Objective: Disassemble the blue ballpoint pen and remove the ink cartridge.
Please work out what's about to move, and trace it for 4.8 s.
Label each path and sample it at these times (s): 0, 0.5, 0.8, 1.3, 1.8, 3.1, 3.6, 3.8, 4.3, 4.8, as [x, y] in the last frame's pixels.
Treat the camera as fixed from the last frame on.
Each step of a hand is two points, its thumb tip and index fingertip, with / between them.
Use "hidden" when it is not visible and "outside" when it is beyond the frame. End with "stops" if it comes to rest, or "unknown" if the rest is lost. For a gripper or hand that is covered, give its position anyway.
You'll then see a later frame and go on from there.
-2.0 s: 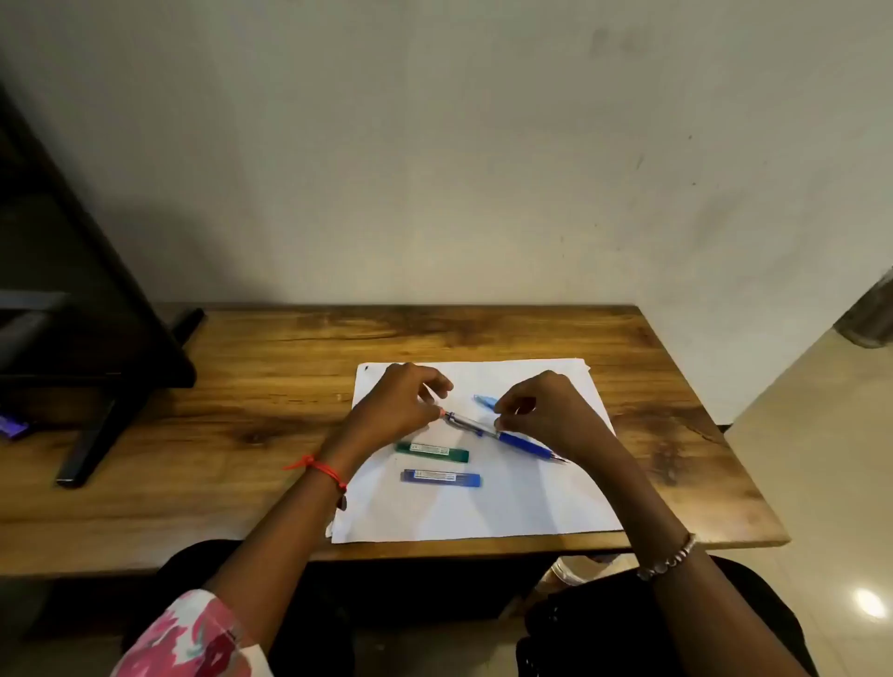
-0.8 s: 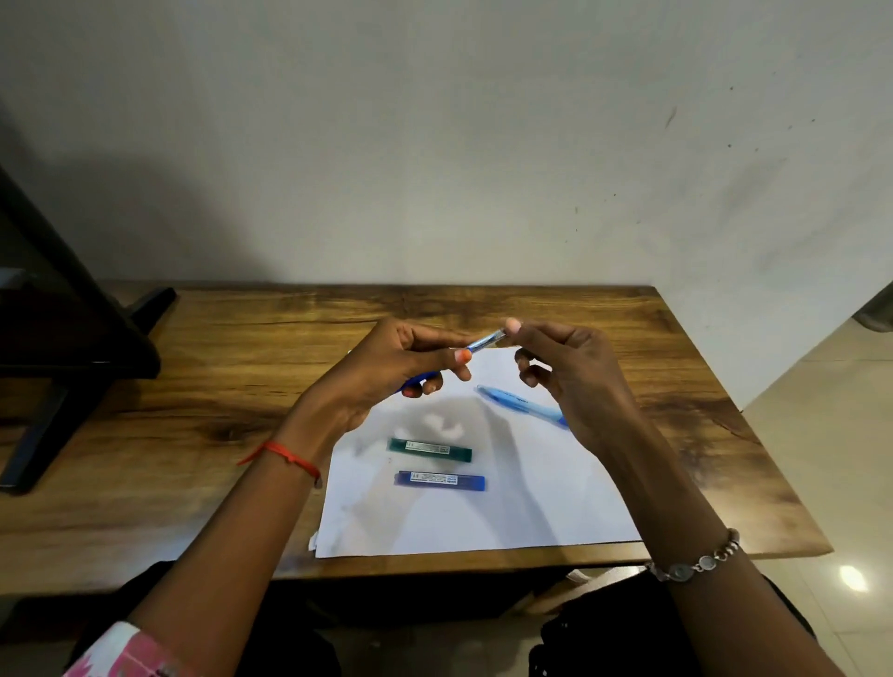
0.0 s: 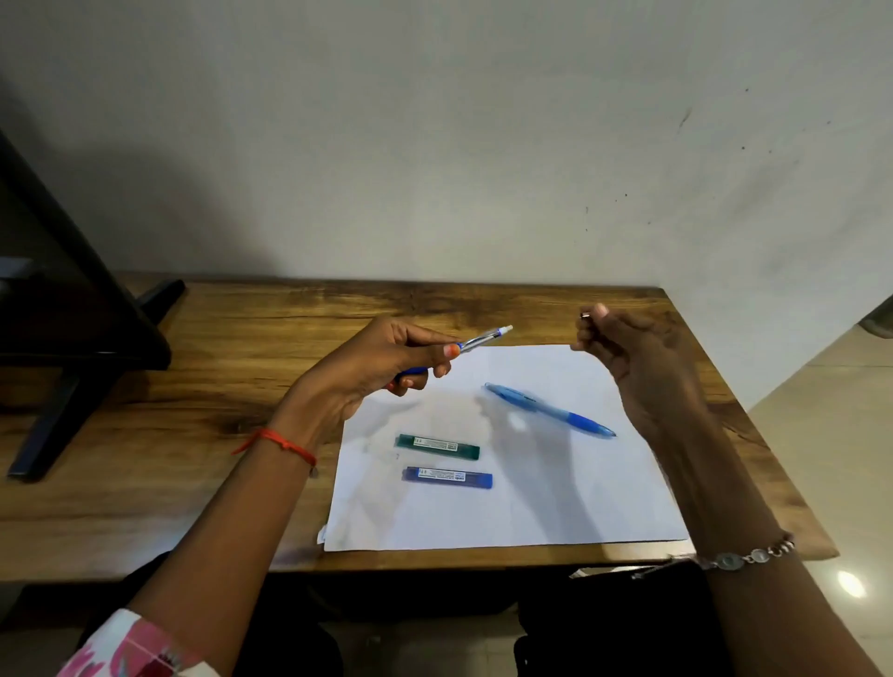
blue and silver mechanical pencil: [442, 356] [452, 368] [453, 372] [460, 376] [433, 362] [442, 388] [442, 390] stops
small silver pencil end cap: [586, 317] hidden hidden hidden hidden hidden [533, 440] stops
small white pencil eraser plug: [505, 329] [516, 347] [521, 353] [531, 360] hidden hidden hidden hidden [529, 441] [526, 443]
left hand: [461, 350]/[472, 351] [468, 366]/[481, 365] [471, 370]/[484, 368] [477, 374]/[490, 371] [451, 360]/[461, 356] [462, 393]/[474, 383] [462, 393]/[473, 385] [463, 395]/[477, 385] stops
right hand: [590, 309]/[578, 313] [524, 348]/[513, 357] [525, 354]/[519, 360] [531, 360]/[528, 362] [545, 404]/[534, 412] [522, 453]/[518, 430] [526, 455]/[522, 431] [532, 452]/[526, 430] [531, 448]/[526, 427] [523, 412]/[527, 392]

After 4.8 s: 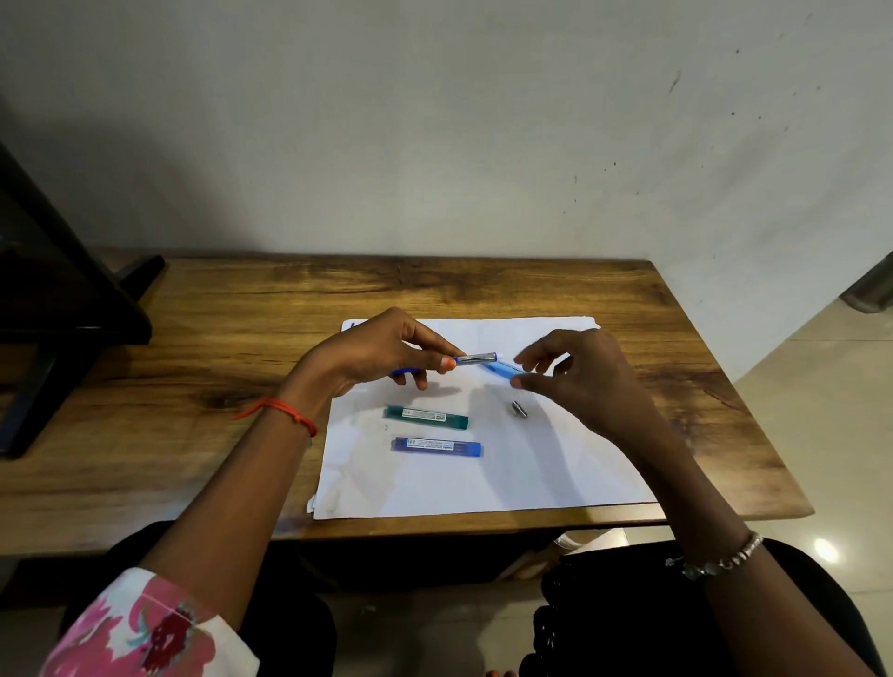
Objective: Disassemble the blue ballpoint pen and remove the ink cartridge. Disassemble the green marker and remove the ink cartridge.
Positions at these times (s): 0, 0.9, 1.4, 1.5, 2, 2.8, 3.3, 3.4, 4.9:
blue and silver mechanical pencil: [434, 364] [454, 379] stops
green pencil lead case: [426, 416] [426, 416] [426, 416] [426, 416] [426, 416] [426, 414] [462, 377] [469, 343] [458, 334]
small green lead case cap: [462, 422] [462, 422] [462, 422] [462, 422] [462, 422] [461, 418] [484, 349] [499, 316] [529, 354]
left hand: [454, 363]/[469, 354] [422, 385]/[434, 368] [424, 389]/[433, 367] [422, 387]/[431, 365] [427, 385]/[434, 362] [454, 395]/[454, 390] [465, 356]/[477, 352] [469, 338]/[483, 341] [453, 328]/[466, 340]
right hand: [511, 381]/[514, 361] [496, 385]/[497, 372] [495, 385]/[498, 370] [496, 383]/[497, 366] [497, 381]/[498, 362] [451, 417]/[453, 403] [485, 336]/[481, 330] [501, 309]/[500, 300] [504, 330]/[491, 333]

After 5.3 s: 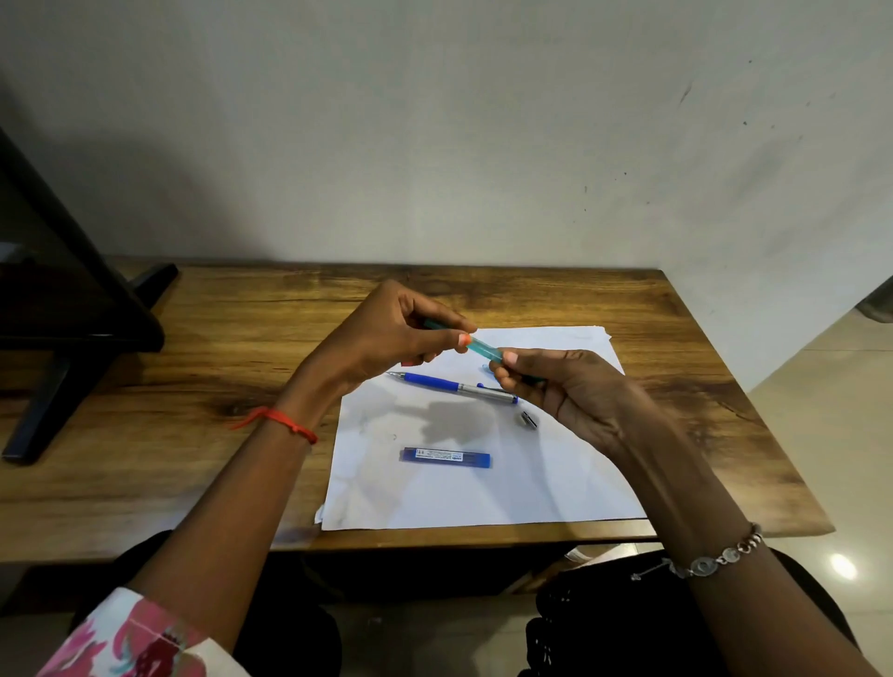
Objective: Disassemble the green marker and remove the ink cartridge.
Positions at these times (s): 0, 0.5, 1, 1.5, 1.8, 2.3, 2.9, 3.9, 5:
green pencil lead case: [463, 341] [472, 343] [471, 349] [469, 345] [461, 321] [487, 345] [476, 348] [484, 351] [477, 401]
small green lead case cap: [533, 380] [542, 373] hidden hidden hidden hidden hidden [523, 331] [488, 405]
thin pencil lead: hidden hidden hidden [518, 331] [556, 310] [510, 341] [500, 344] hidden [476, 337]
left hand: [466, 341]/[479, 328] [468, 357]/[476, 334] [468, 366]/[479, 344] [467, 357]/[475, 340] [459, 318]/[477, 324] [482, 343]/[500, 347] [476, 345]/[491, 349] [481, 353]/[496, 357] [466, 344]/[471, 346]
right hand: [507, 361]/[494, 355] [510, 346]/[505, 349] [512, 339]/[515, 350] [535, 316]/[531, 338] [577, 304]/[567, 324] [531, 325]/[525, 338] [567, 312]/[556, 312] [523, 328]/[520, 308] [507, 383]/[504, 376]

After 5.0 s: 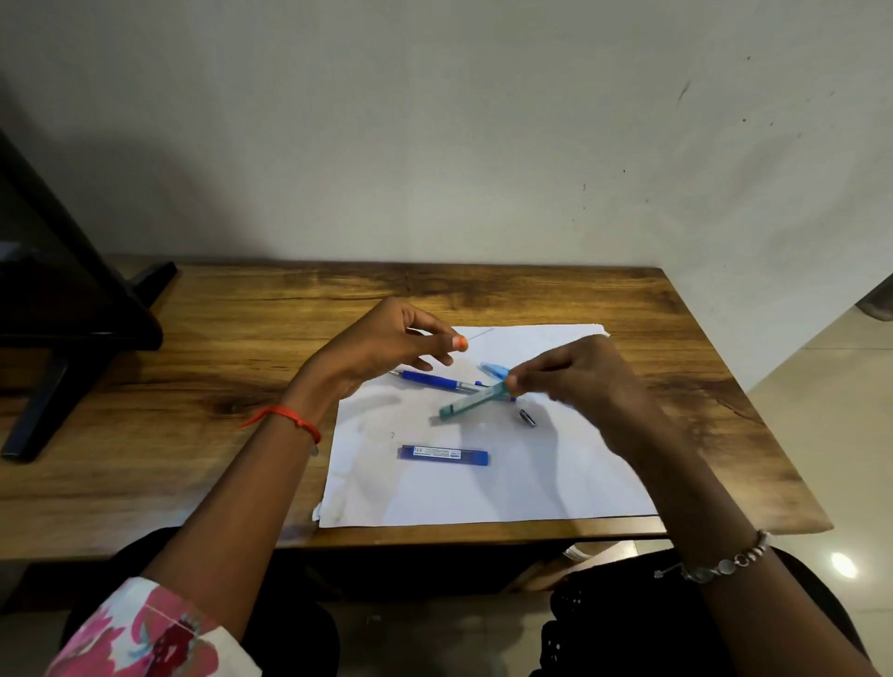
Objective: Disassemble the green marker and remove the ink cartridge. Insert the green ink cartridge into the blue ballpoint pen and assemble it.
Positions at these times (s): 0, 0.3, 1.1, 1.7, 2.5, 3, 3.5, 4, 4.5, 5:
blue and silver mechanical pencil: [453, 384] [453, 384] [461, 387] [478, 320] [475, 315] [481, 327] [483, 332] [470, 347] [467, 349] [470, 357]
small white pencil eraser plug: [520, 419] [520, 419] [520, 419] [520, 419] [520, 419] [520, 419] [520, 419] [520, 419] [522, 419] [534, 324]
green pencil lead case: [474, 401] [444, 422] stops
thin pencil lead: [474, 336] [479, 337] [516, 342] [569, 286] [545, 304] [528, 317] hidden hidden hidden hidden
left hand: [464, 343]/[469, 345] [463, 344]/[472, 345] [468, 381]/[469, 368] [467, 334]/[476, 316] [471, 338]/[477, 316] [473, 347]/[484, 327] [476, 350]/[483, 330] [471, 356]/[477, 345] [470, 355]/[478, 345] [477, 364]/[479, 355]
right hand: [505, 383]/[502, 376] [479, 405]/[479, 393] [545, 327]/[536, 327] [605, 276]/[601, 269] unknown

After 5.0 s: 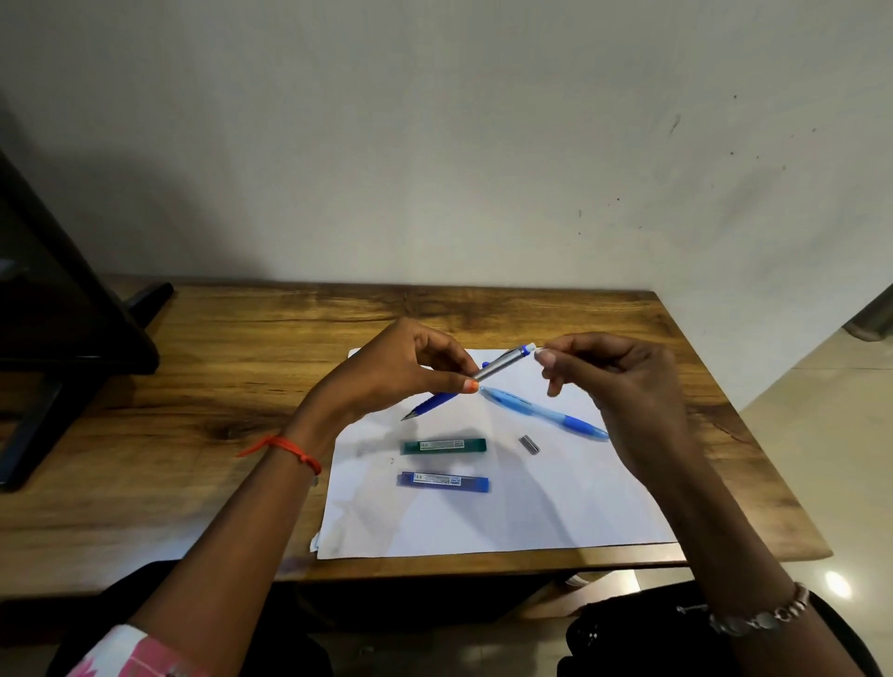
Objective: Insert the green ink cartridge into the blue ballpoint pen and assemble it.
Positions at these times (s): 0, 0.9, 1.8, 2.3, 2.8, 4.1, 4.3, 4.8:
small silver pencil end cap: [530, 444] [530, 444] [530, 444] [530, 444] hidden [547, 342] [548, 339] [543, 347]
right hand: [541, 359]/[540, 350] [540, 348]/[541, 337] [537, 354]/[537, 345] [538, 357]/[540, 334] [525, 437]/[518, 426] [551, 345]/[556, 315] [553, 341]/[564, 305] [539, 352]/[552, 306]

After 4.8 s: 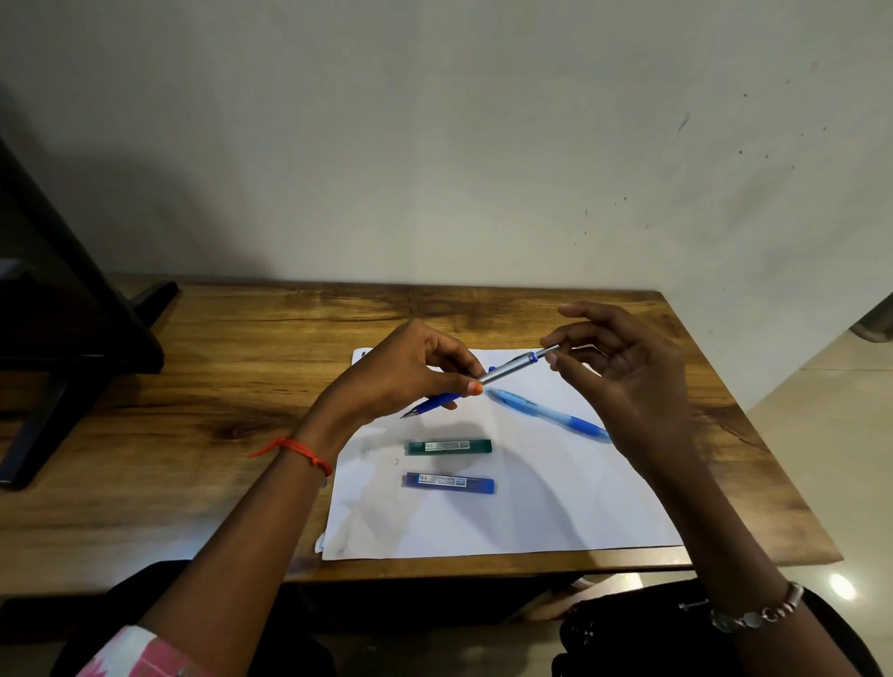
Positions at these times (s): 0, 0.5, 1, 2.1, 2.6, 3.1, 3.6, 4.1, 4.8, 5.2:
blue and silver mechanical pencil: [477, 382] [482, 384] [505, 376] [734, 108] [700, 130] [710, 115] [699, 104] [681, 114] [690, 116] [699, 120]
small silver pencil end cap: [550, 349] [549, 354] [568, 324] outside outside outside outside outside outside outside
left hand: [479, 386]/[483, 381] [488, 386]/[491, 380] [510, 379]/[517, 370] [455, 245]/[560, 304] [465, 253]/[561, 298] [481, 304]/[622, 310] [489, 295]/[619, 304] [483, 288]/[609, 296] stops
right hand: [545, 354]/[559, 308] [542, 353]/[552, 321] [556, 313]/[511, 333] outside/[833, 23] outside/[787, 53] outside/[785, 44] outside/[763, 42] outside/[751, 48] outside/[768, 44] outside/[771, 54]

